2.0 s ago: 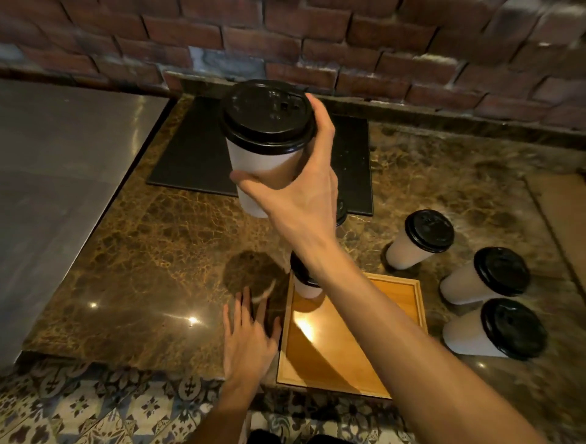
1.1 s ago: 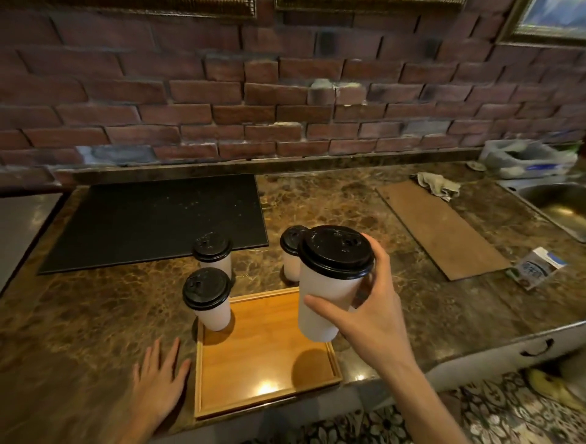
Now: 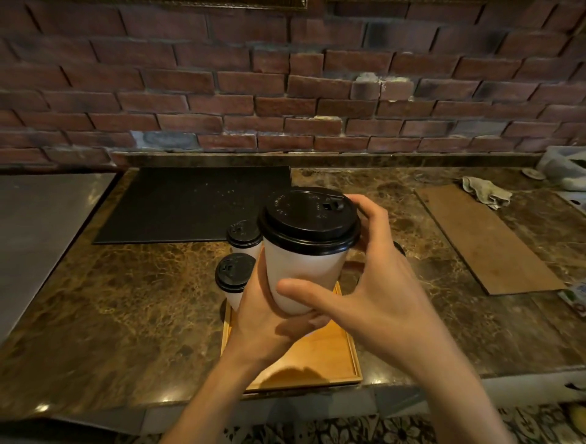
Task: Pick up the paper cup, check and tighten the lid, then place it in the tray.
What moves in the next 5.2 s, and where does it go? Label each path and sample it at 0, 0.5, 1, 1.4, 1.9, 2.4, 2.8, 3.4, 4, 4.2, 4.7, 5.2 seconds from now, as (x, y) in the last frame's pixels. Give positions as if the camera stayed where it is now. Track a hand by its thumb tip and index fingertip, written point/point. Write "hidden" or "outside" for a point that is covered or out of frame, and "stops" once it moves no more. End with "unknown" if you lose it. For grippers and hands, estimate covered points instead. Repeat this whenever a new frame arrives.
white paper cup with black lid: (307, 256) (300, 278) (279, 268) (275, 267) (268, 254) (263, 239) (269, 219) (275, 228) (266, 228) (265, 222) (274, 232) (270, 234)
left hand: (330, 314)/(299, 246) (319, 345)/(316, 272) (313, 312)/(302, 251) (306, 322)/(305, 250) (297, 321)/(301, 243) (280, 306)/(293, 231) (301, 278)/(278, 205) (316, 278)/(283, 202) (308, 274)/(275, 203) (303, 273)/(275, 201) (305, 283)/(282, 208) (311, 277)/(272, 204)
right hand: (286, 298)/(338, 183) (268, 229)/(239, 198) (214, 204)/(215, 188) (230, 209)/(222, 185) (244, 198)/(228, 169) (223, 179)/(205, 150) (206, 136)/(209, 130) (215, 156)/(227, 153) (208, 158)/(208, 143) (243, 161)/(220, 132) (240, 170)/(212, 149) (203, 159)/(201, 138)

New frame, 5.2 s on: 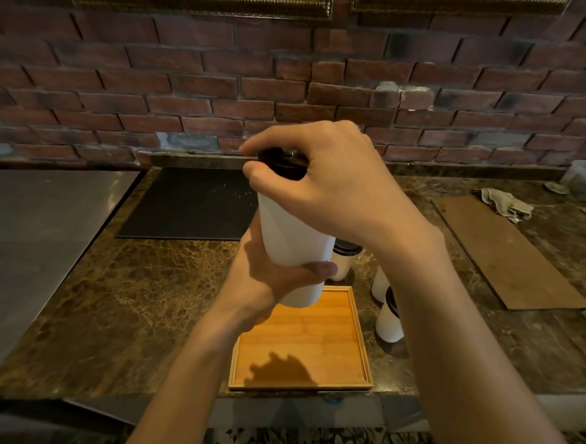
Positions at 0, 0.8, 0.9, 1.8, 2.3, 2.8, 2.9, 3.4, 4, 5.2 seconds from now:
white paper cup with black lid: (297, 229) (307, 226) (309, 225) (316, 215) (315, 219) (311, 206) (312, 206) (311, 211) (318, 231) (321, 223)
left hand: (335, 272)/(298, 202) (336, 270)/(302, 202) (337, 268)/(302, 202) (327, 270)/(310, 207) (326, 272)/(320, 219) (333, 255)/(308, 206) (332, 255)/(308, 206) (333, 265)/(318, 210) (335, 299)/(337, 222) (343, 274)/(323, 217)
right hand: (242, 155)/(238, 137) (298, 224)/(312, 184) (281, 229)/(313, 182) (301, 223)/(307, 174) (307, 224)/(302, 183) (288, 210)/(318, 169) (286, 210)/(318, 170) (293, 213)/(314, 165) (323, 236)/(308, 192) (295, 226)/(317, 177)

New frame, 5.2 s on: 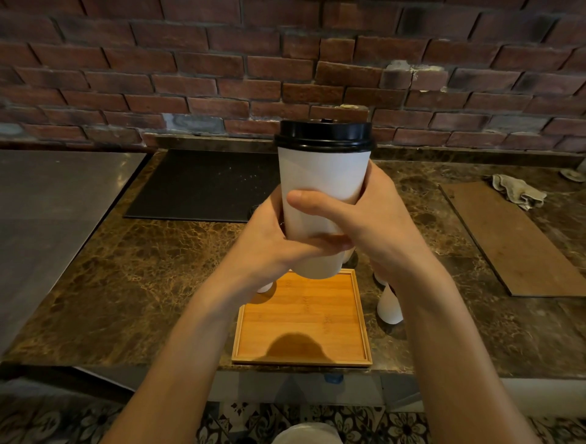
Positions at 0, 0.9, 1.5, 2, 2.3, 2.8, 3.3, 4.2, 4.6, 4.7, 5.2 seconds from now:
white paper cup with black lid: (321, 196) (330, 199) (336, 205) (332, 197) (330, 189) (327, 192) (330, 192) (334, 201) (342, 202) (341, 202) (333, 186)
left hand: (342, 247)/(324, 192) (341, 249)/(334, 186) (343, 253)/(339, 188) (346, 245)/(333, 178) (346, 240)/(325, 172) (344, 242)/(318, 182) (342, 240)/(324, 180) (345, 250)/(338, 183) (347, 248)/(345, 184) (348, 249)/(345, 184) (343, 235)/(322, 166)
right hand: (294, 196)/(318, 151) (320, 207)/(311, 159) (332, 211)/(315, 170) (324, 207)/(323, 154) (306, 196)/(332, 137) (287, 192)/(343, 134) (297, 189)/(335, 138) (326, 210)/(323, 158) (335, 210)/(327, 161) (333, 210)/(327, 160) (299, 192)/(340, 132)

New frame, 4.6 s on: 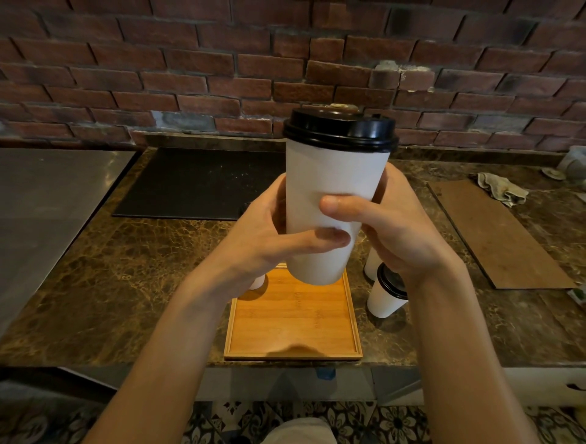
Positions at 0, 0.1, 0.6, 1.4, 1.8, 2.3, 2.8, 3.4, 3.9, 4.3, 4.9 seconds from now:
white paper cup with black lid: (330, 194) (329, 194) (321, 179) (316, 182) (319, 183) (322, 185) (324, 188) (323, 192) (318, 179) stops
left hand: (335, 239)/(333, 177) (335, 239)/(332, 177) (331, 226)/(311, 160) (332, 230)/(305, 163) (329, 232)/(317, 174) (330, 232)/(322, 173) (332, 238)/(333, 174) (330, 242)/(333, 175) (329, 238)/(316, 169) (329, 240)/(313, 172) (329, 233)/(327, 166)
right hand: (322, 201)/(316, 155) (320, 201)/(315, 155) (288, 184)/(327, 127) (277, 183)/(332, 124) (282, 187)/(328, 129) (297, 193)/(317, 139) (315, 195)/(309, 146) (316, 202)/(311, 146) (291, 188)/(322, 128) (277, 179)/(328, 123) (297, 189)/(316, 135)

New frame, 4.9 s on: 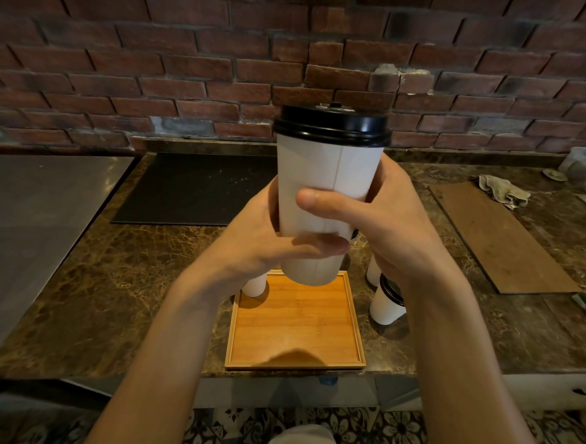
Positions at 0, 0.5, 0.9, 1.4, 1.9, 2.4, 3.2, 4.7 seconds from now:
white paper cup with black lid: (323, 192) (329, 203) (327, 205) (309, 186) (309, 185) (311, 184) (312, 197) (305, 186)
left hand: (332, 248)/(329, 178) (337, 268)/(340, 191) (336, 270)/(338, 189) (327, 241)/(312, 171) (324, 236)/(304, 165) (323, 228)/(305, 159) (322, 253)/(318, 172) (332, 228)/(298, 160)
right hand: (300, 204)/(318, 146) (323, 220)/(311, 164) (324, 222)/(311, 164) (311, 198)/(333, 131) (271, 206)/(330, 133) (280, 196)/(321, 133) (311, 224)/(302, 163) (266, 198)/(323, 140)

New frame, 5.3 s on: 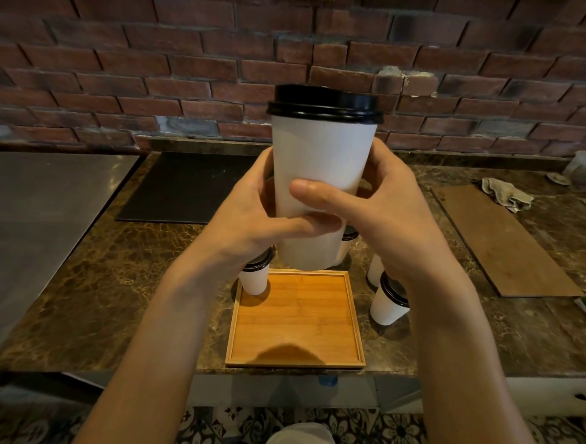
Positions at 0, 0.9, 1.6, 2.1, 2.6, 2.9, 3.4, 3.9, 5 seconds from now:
white paper cup with black lid: (318, 176) (316, 197) (318, 199) (310, 184) (316, 189) (321, 183) (323, 187) (324, 200) (308, 190)
left hand: (325, 228)/(311, 149) (316, 244)/(320, 171) (321, 248)/(319, 169) (320, 236)/(301, 151) (329, 238)/(308, 151) (330, 239)/(312, 149) (325, 241)/(323, 159) (328, 253)/(331, 170) (320, 241)/(304, 155)
right hand: (298, 190)/(323, 134) (322, 213)/(307, 160) (320, 215)/(311, 160) (283, 206)/(322, 134) (283, 201)/(331, 138) (298, 197)/(329, 134) (317, 209)/(319, 145) (324, 222)/(316, 159) (285, 212)/(317, 141)

